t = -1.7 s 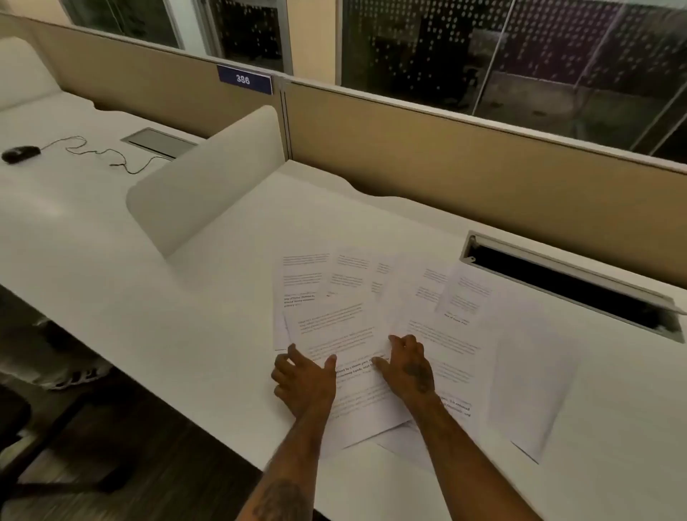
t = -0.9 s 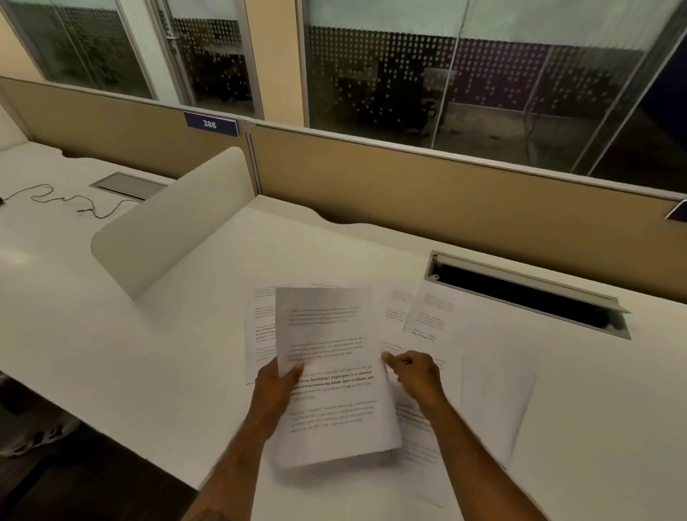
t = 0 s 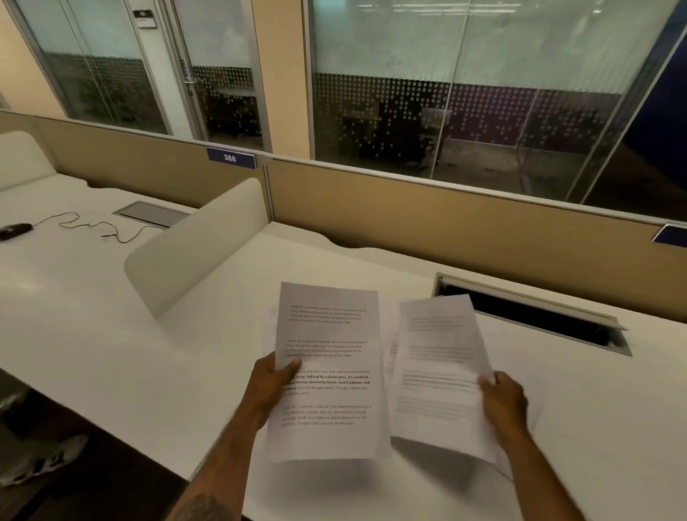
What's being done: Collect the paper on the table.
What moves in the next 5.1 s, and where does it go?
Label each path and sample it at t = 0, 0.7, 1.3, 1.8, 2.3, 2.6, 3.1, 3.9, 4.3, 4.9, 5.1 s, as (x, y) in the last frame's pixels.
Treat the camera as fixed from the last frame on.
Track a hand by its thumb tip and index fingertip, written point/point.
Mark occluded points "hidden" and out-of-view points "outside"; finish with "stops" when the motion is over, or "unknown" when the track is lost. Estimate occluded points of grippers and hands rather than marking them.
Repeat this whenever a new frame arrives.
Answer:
printed paper sheet: (328, 371) (304, 363) hidden hidden hidden hidden hidden hidden hidden hidden hidden
printed paper sheet: (440, 376) (359, 364) (343, 362) (357, 350) (353, 359) (356, 360) (352, 346) (351, 325) (341, 320) hidden hidden
printed paper sheet: (529, 403) (529, 403) (529, 403) (510, 352) (475, 408) (469, 410) (463, 365) (470, 320) (419, 312) (357, 328) (343, 326)
printed paper sheet: (416, 326) (416, 326) (416, 326) (416, 326) (416, 326) (416, 326) (416, 326) (416, 326) (416, 326) (416, 326) (427, 343)
left hand: (300, 361)/(303, 356) (307, 337)/(325, 348) (307, 354)/(312, 347) (319, 345)/(322, 339) (315, 353)/(318, 347) (316, 354)/(318, 348) (312, 344)/(314, 338) (316, 329)/(317, 325) (326, 321)/(329, 318) (330, 332)/(327, 326) (314, 331)/(314, 323)
right hand: (483, 383)/(481, 384) (402, 367)/(402, 366) (486, 446)/(520, 467) (515, 371)/(513, 366) (410, 446)/(431, 455) (485, 434)/(524, 440) (494, 374)/(501, 384) (496, 320)/(506, 319) (448, 318)/(448, 316) (401, 326)/(411, 324) (445, 353)/(466, 366)

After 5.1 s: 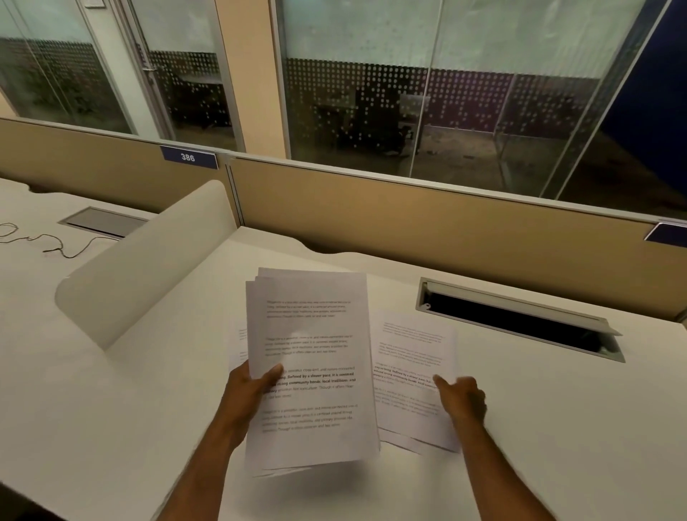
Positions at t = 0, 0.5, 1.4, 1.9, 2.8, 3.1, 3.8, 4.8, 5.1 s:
printed paper sheet: (413, 378) (409, 364) (288, 371) (277, 370) (221, 345) (217, 348) (228, 352) (212, 344) (203, 340)
printed paper sheet: hidden hidden (371, 372) (371, 372) (372, 326) (399, 378) (392, 401) (349, 380) (337, 332)
left hand: (283, 369)/(283, 358) (269, 366)/(268, 357) (244, 353)/(265, 363) (254, 371)/(256, 362) (211, 347)/(215, 340) (208, 352)/(212, 345) (204, 362)/(209, 354) (194, 357)/(198, 350) (191, 351)/(196, 345)
right hand: (433, 377)/(456, 388) (434, 380)/(443, 379) (341, 382)/(347, 362) (392, 388)/(417, 397) (438, 344)/(446, 329) (390, 426)/(379, 405) (422, 409)/(465, 400) (378, 399)/(400, 397) (382, 338)/(389, 325)

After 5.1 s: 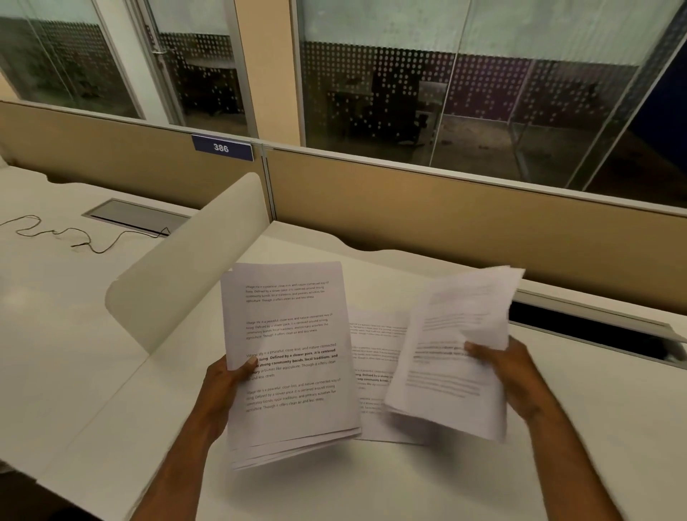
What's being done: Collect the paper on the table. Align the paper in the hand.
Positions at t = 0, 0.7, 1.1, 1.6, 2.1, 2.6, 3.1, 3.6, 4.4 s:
printed paper sheet: (453, 352) (329, 366) (273, 377) (220, 391) (204, 395) (229, 377) (311, 364) hidden hidden
printed paper sheet: (376, 371) (376, 371) (377, 373) (374, 368) (314, 374) (345, 321) (404, 363) (565, 452) outside
left hand: (257, 361)/(259, 353) (269, 348)/(286, 355) (249, 374)/(245, 365) (190, 395)/(193, 385) (172, 400)/(175, 390) (202, 379)/(204, 370) (311, 350)/(319, 350) (424, 411)/(418, 397) (496, 388)/(476, 365)
right hand: (465, 350)/(467, 334) (357, 370)/(360, 350) (387, 347)/(406, 345) (397, 375)/(408, 373) (351, 380)/(377, 362) (400, 332)/(400, 325) (435, 367)/(435, 352) (519, 414)/(509, 396) (596, 395)/(558, 372)

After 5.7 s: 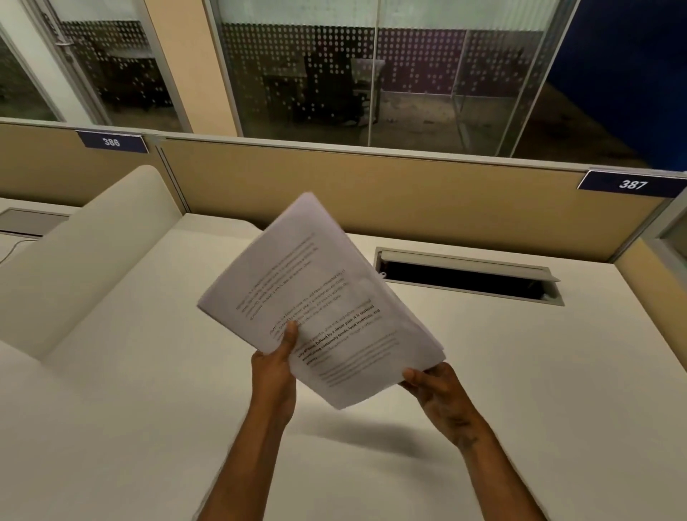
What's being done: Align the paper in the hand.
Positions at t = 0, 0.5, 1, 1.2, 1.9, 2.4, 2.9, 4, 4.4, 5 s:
printed paper sheet: (322, 303) (351, 354) (351, 368) (350, 372) (346, 308) (338, 337) (341, 350) (329, 336) (339, 369) (329, 329)
left hand: (294, 327)/(290, 312) (267, 333)/(267, 308) (296, 362)/(298, 366) (293, 370)/(295, 370) (296, 358)/(296, 346) (308, 337)/(303, 317) (306, 360)/(307, 352) (264, 327)/(246, 288) (285, 363)/(283, 360) (268, 347)/(270, 339)
right hand: (399, 373)/(391, 347) (418, 333)/(415, 314) (398, 372)/(396, 352) (398, 373)/(396, 355) (381, 329)/(386, 302) (372, 332)/(369, 318) (369, 350)/(365, 337) (397, 329)/(394, 311) (389, 363)/(388, 352) (395, 356)/(407, 325)

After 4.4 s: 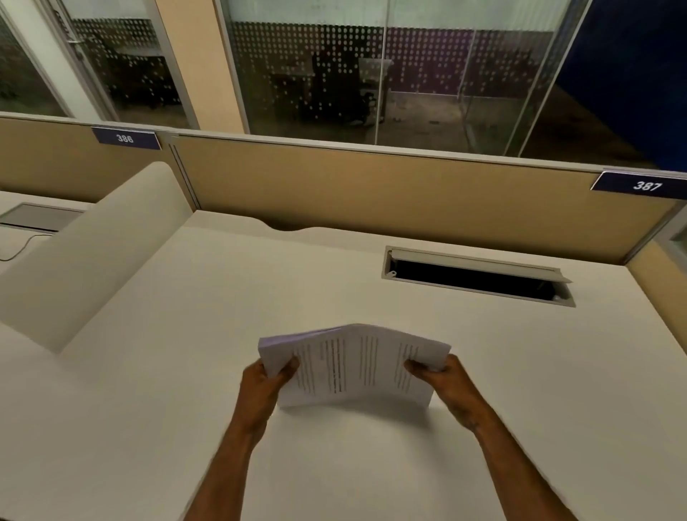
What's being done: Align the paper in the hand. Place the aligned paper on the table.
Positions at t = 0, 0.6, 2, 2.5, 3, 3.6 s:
printed paper sheet: (354, 365) (345, 326) (341, 328) (341, 279) (341, 270) (341, 270)
left hand: (301, 358)/(298, 355) (285, 342)/(286, 335) (294, 364)/(301, 361) (301, 297)/(300, 305) (306, 283)/(301, 287) (296, 286)/(299, 289)
right hand: (405, 360)/(403, 349) (411, 353)/(421, 322) (371, 355)/(365, 347) (369, 296)/(370, 302) (368, 286)/(371, 292) (376, 290)/(369, 296)

